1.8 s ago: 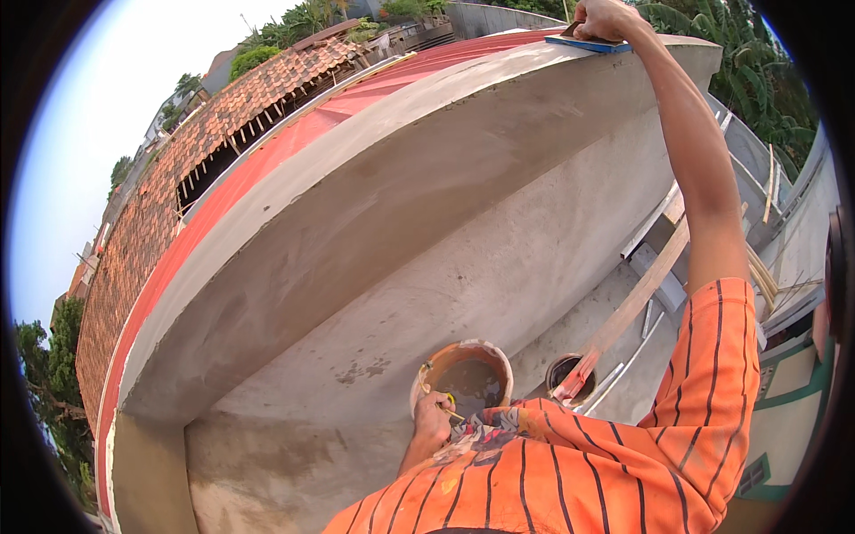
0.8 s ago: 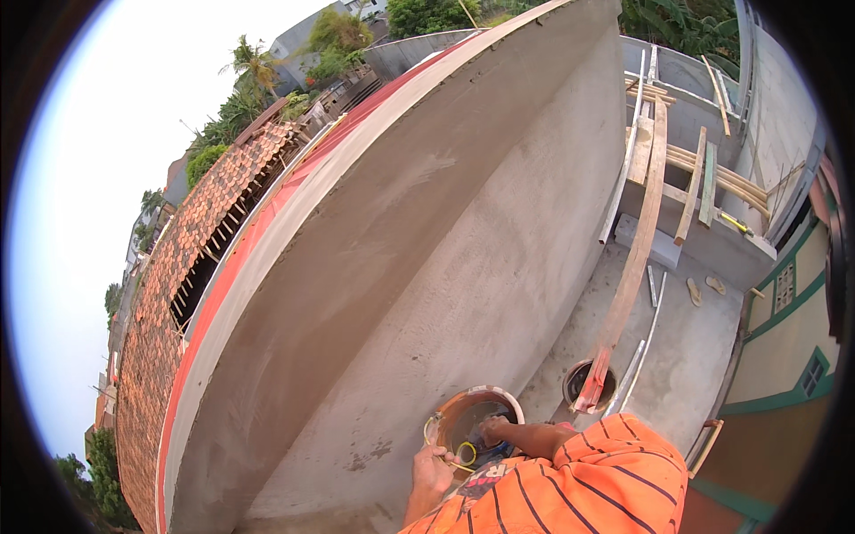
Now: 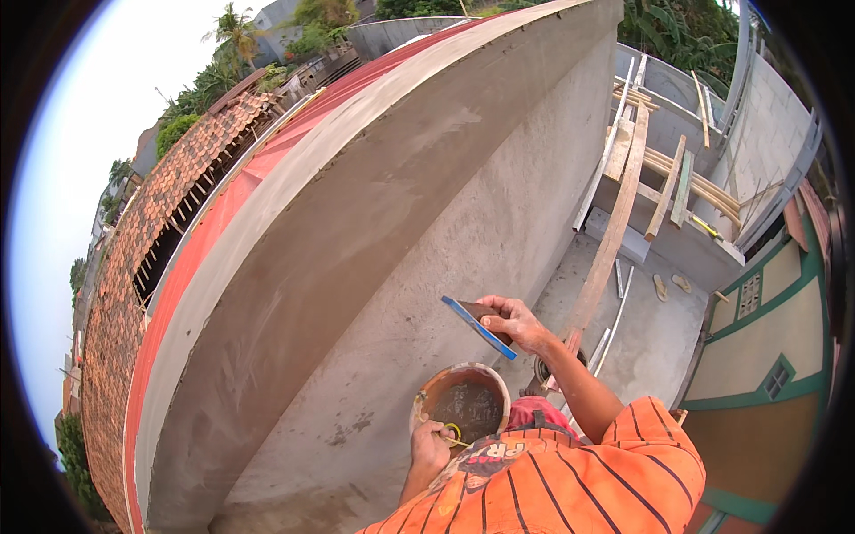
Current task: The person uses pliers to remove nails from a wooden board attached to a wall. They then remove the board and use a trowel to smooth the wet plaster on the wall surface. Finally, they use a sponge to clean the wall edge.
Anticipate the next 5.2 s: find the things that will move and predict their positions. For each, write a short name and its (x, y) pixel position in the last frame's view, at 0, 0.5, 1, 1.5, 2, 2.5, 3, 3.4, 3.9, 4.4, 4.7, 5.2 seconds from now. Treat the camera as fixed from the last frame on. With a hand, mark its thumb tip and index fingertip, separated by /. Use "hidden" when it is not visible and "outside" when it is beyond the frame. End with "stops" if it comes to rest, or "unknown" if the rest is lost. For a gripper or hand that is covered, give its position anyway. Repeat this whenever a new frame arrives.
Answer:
wooden float with blue sponge pad: (478, 324) (571, 22) (543, 15) (551, 19) (501, 82) (485, 127) (486, 237) (484, 299) (481, 349) (520, 192) (546, 16) (468, 134)
orange bucket with yellow handle: (461, 406) (469, 384) (481, 364) (487, 350) (490, 351) (489, 352) (497, 344) (499, 351) (492, 358) (488, 362) (490, 358) (494, 356)
left hand: (439, 426)/(428, 410) (447, 408)/(435, 395) (456, 389)/(451, 383) (461, 373)/(459, 372) (465, 372)/(462, 370) (468, 375)/(461, 364) (473, 360)/(459, 349) (481, 373)/(465, 361) (478, 379)/(461, 368) (470, 383)/(453, 370) (471, 380)/(459, 368) (473, 375)/(467, 361)
right hand: (482, 320)/(474, 309) (572, 21)/(583, 15) (545, 17)/(558, 6) (552, 23)/(565, 9) (509, 92)/(515, 68) (494, 143)/(495, 117) (487, 377)/(485, 371) (498, 364)/(497, 361) (485, 351)/(480, 345) (532, 195)/(518, 182) (551, 18)/(559, 9) (482, 146)/(477, 122)

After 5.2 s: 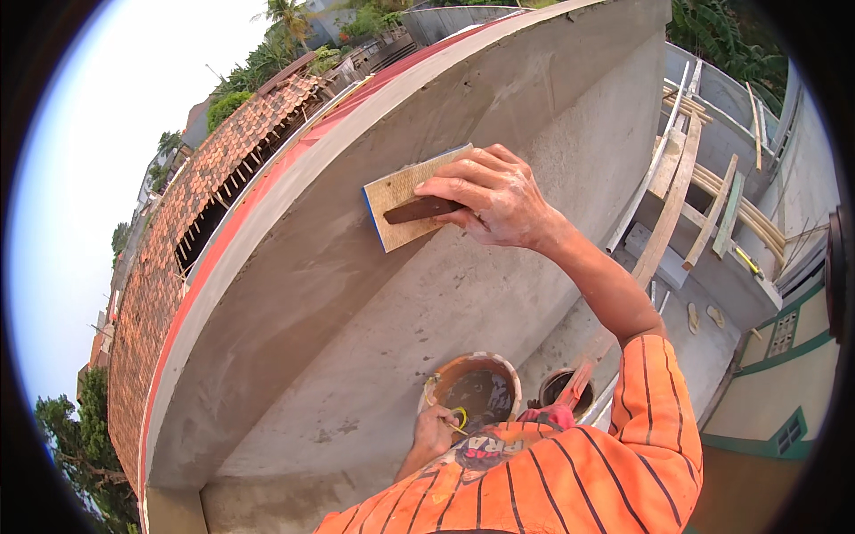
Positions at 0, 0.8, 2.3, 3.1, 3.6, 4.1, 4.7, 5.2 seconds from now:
wooden float with blue sponge pad: (421, 199) (387, 179) (461, 379) (489, 327) (491, 30) (575, 68) (586, 72) (576, 46)
right hand: (442, 209)/(428, 188) (404, 196)/(393, 170) (463, 381)/(461, 376) (493, 325)/(488, 316) (499, 41)/(520, 21) (583, 66)/(596, 63) (589, 64)/(602, 64) (583, 48)/(596, 47)

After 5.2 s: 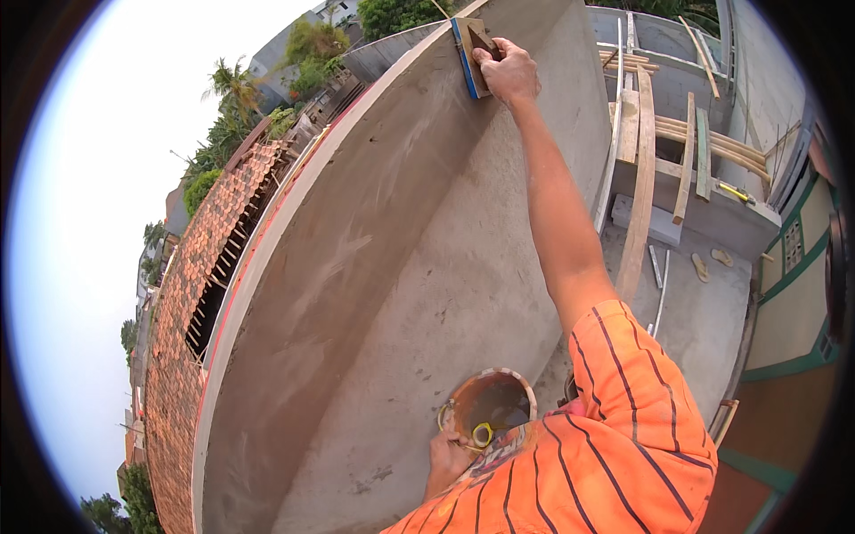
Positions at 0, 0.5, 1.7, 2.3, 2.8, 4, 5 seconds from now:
wooden float with blue sponge pad: (473, 56) (441, 241) (463, 417) (255, 355) (405, 469) (604, 474) outside
orange bucket with yellow handle: (489, 410) (486, 413) (465, 435) (453, 457) (454, 487) (560, 362) (618, 306)
left hand: (457, 434)/(457, 419) (457, 437)/(457, 430) (458, 450)/(451, 436) (452, 467)/(444, 452) (437, 487)/(438, 483) (542, 379)/(542, 362) (622, 290)/(622, 288)
right hand: (479, 56)/(494, 48) (457, 242)/(438, 222) (466, 411)/(467, 396) (273, 367)/(257, 349) (406, 475)/(397, 464) (613, 472)/(605, 469) outside

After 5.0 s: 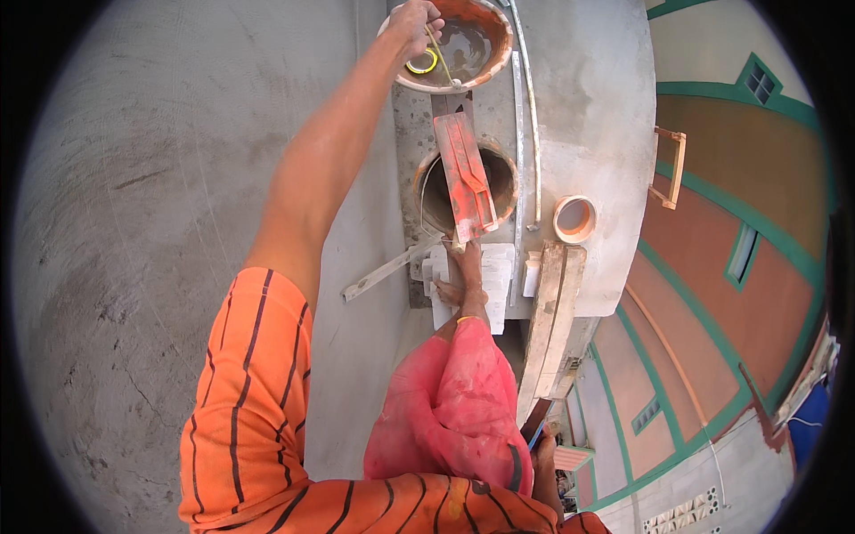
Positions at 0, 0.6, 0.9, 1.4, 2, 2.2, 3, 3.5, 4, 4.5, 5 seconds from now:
wooden float with blue sponge pad: (537, 435) (547, 377) (543, 338) (535, 328) (501, 286) (505, 295) (491, 262) (499, 300) (477, 263) (488, 233) (496, 237)
orange bucket with yellow handle: (450, 41) (452, 67) (452, 67) (452, 67) (452, 67) (452, 67) (452, 67) (452, 67) (452, 67) (452, 67) hidden
long red plastering float: (465, 176) (465, 176) (469, 167) (472, 207) (423, 282) (429, 279) (397, 251) (410, 92) (414, 82) (414, 82) hidden
steel trowel with cream handle: hidden (450, 206) (450, 206) (450, 206) (450, 206) (450, 206) (450, 206) (450, 206) (450, 206) (477, 222) (448, 209)
left hand: (446, 13)/(446, 11) (443, 117)/(434, 108) (494, 205)/(474, 195) (470, 222)/(458, 214) (417, 302)/(428, 295) (413, 307)/(428, 301) (399, 274)/(393, 262) (402, 104)/(390, 81) (444, 228)/(441, 225) (451, 220)/(448, 235) (460, 218)/(451, 228)
right hand: (541, 424)/(531, 420) (558, 377)/(552, 373) (556, 340)/(550, 330) (545, 332)/(535, 322) (513, 288)/(501, 283) (518, 295)/(503, 290) (502, 262)/(486, 243) (512, 299)/(496, 291) (487, 261)/(470, 247) (501, 237)/(490, 228) (510, 237)/(494, 222)

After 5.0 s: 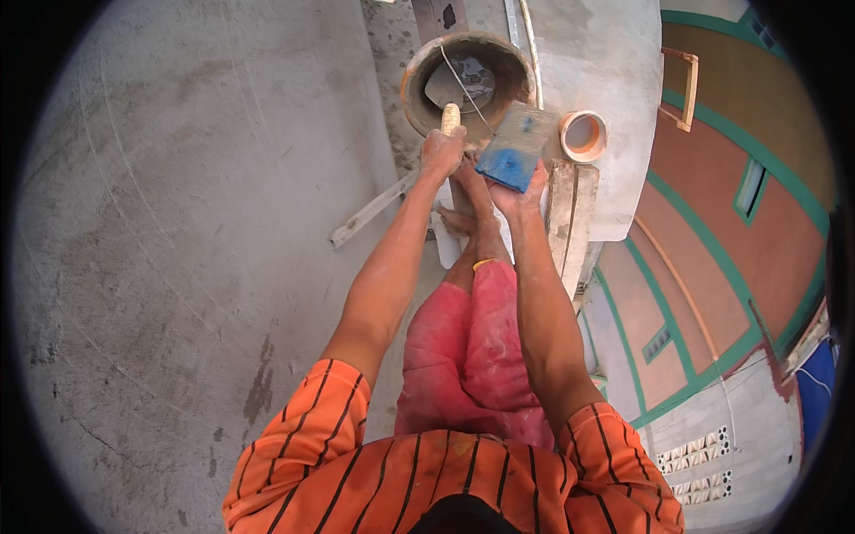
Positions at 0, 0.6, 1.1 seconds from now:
left hand: (461, 130)/(451, 145) (421, 123)/(420, 102) (433, 145)/(432, 126)

